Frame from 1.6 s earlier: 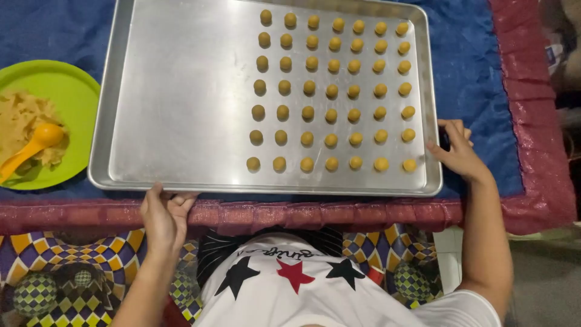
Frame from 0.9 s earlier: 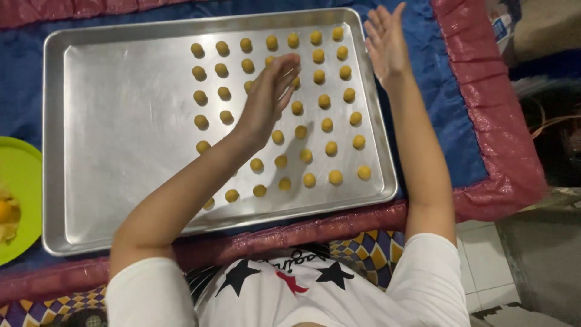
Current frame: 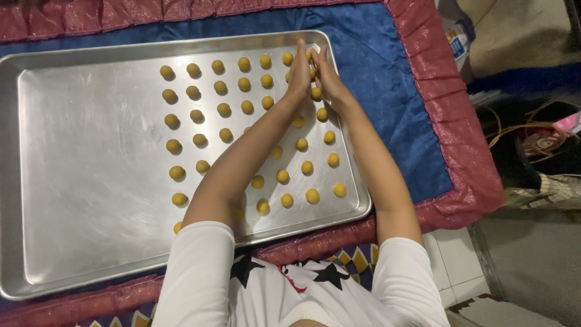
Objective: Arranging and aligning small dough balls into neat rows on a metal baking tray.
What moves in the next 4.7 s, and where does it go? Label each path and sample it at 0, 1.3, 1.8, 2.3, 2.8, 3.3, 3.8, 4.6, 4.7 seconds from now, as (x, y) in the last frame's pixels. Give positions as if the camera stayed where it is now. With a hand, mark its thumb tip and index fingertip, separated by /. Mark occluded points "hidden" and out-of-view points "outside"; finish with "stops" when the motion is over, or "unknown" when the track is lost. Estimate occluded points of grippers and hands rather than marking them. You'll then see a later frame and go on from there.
yellow dough ball: (309, 55) (296, 63) stops
yellow dough ball: (313, 73) (305, 77) (305, 79) (300, 83) stops
yellow dough ball: (317, 93) (308, 97) (305, 101) stops
yellow dough ball: (333, 160) (333, 160) (333, 160) (333, 160) (333, 160) (333, 160) (318, 164) stops
left hand: (300, 46)/(307, 48) (303, 87)/(312, 86) (299, 68)/(299, 66) (300, 73)/(302, 69) (307, 98)/(315, 91) (307, 119)/(309, 113) (314, 132)/(317, 132) (312, 152)/(313, 151) (313, 151)/(314, 152)
right hand: (322, 49)/(308, 48) (329, 91)/(313, 89) (323, 67)/(311, 69) (330, 71)/(315, 68) (330, 93)/(320, 88) (347, 112)/(334, 98) (335, 135)/(323, 126) (331, 145)/(322, 134) (338, 155)/(324, 148)

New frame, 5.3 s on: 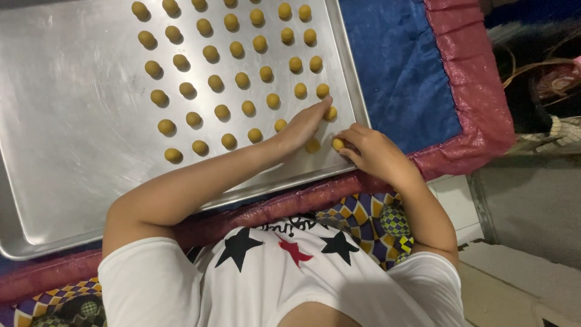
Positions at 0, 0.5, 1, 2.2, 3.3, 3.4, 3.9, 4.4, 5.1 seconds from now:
yellow dough ball: (285, 11) (285, 11) (285, 11) (285, 11) (298, 1) (297, 2) (294, 8) stops
left hand: (333, 93)/(330, 102) (331, 80)/(329, 89) (300, 57)/(309, 56) (287, 14)/(296, 18) outside outside outside (291, 7)/(292, 5) (286, 8)/(291, 19)
right hand: (341, 153)/(338, 138) (358, 137)/(351, 121) (346, 150)/(344, 137) (351, 73)/(349, 45) outside outside outside (343, 1)/outside (315, 15)/(307, 19)

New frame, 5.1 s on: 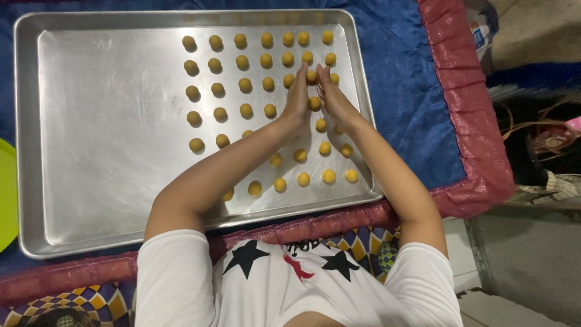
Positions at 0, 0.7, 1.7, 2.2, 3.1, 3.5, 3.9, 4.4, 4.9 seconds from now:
left hand: (304, 57)/(306, 65) (305, 49)/(306, 48) (299, 19)/(299, 26) (302, 33)/(301, 32) (306, 73)/(313, 69) (305, 80)/(312, 80) (299, 67)/(310, 66) (313, 83)/(316, 81) (293, 56)/(308, 46)
right hand: (328, 64)/(319, 65) (325, 55)/(317, 51) (386, 48)/(370, 35) (377, 49)/(357, 41) (372, 58)/(360, 48) (368, 59)/(356, 49) (358, 81)/(344, 70) (340, 87)/(336, 79) (355, 76)/(345, 66)

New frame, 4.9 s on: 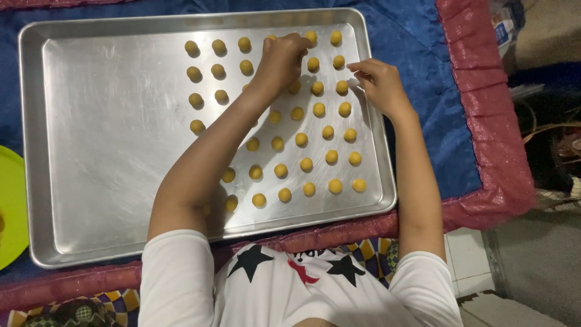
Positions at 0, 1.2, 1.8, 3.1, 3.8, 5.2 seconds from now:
yellow dough ball: (328, 133) (328, 133) (328, 133) (311, 130) (328, 130) (328, 130)
left hand: (297, 58)/(312, 48) (310, 66)/(317, 63) (315, 89)/(319, 85) (294, 155)/(302, 147) (299, 152)/(306, 140) (299, 148)/(318, 129)
right hand: (360, 77)/(350, 68) (356, 80)/(340, 71) (353, 88)/(344, 80) (318, 135)/(318, 128) (336, 159)/(333, 152) (343, 181)/(339, 177)

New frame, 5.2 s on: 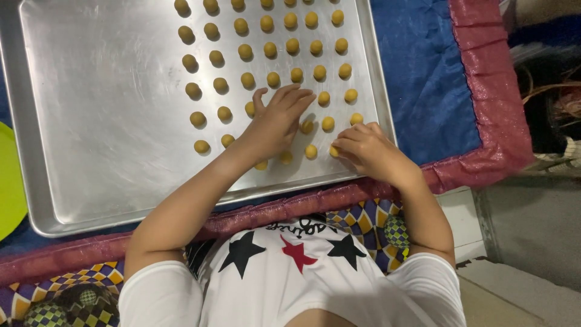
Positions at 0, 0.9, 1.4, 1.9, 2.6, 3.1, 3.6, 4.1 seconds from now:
yellow dough ball: (328, 124) (328, 121) (337, 136) stops
yellow dough ball: (335, 151) (343, 164) stops
yellow dough ball: outside outside outside outside outside outside outside (299, 3)
left hand: (294, 119)/(314, 99) (295, 114)/(311, 100) (291, 52)/(306, 34) (285, 10)/outside (295, 8)/outside outside/(299, 1) (302, 25)/(302, 23) (289, 2)/outside
right hand: (340, 154)/(336, 150) (348, 126)/(331, 123) (365, 39)/(354, 26) (319, 7)/outside (310, 7)/outside (353, 8)/outside (338, 46)/(333, 30) (344, 32)/(332, 22)

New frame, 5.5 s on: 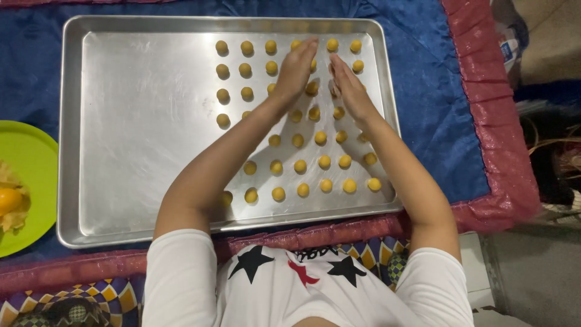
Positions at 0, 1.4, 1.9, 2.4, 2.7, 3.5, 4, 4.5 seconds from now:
left hand: (312, 47)/(317, 39) (304, 46)/(306, 47) (293, 56)/(305, 46) (302, 72)/(309, 42) (295, 135)/(305, 111) (290, 149)/(304, 126) (291, 147)/(303, 131) (282, 131)/(290, 120)
right hand: (339, 66)/(331, 55) (361, 64)/(354, 54) (376, 59)/(373, 45) (365, 66)/(357, 54) (334, 94)/(319, 79) (328, 56)/(319, 46) (322, 50)/(314, 48) (326, 50)/(315, 39)

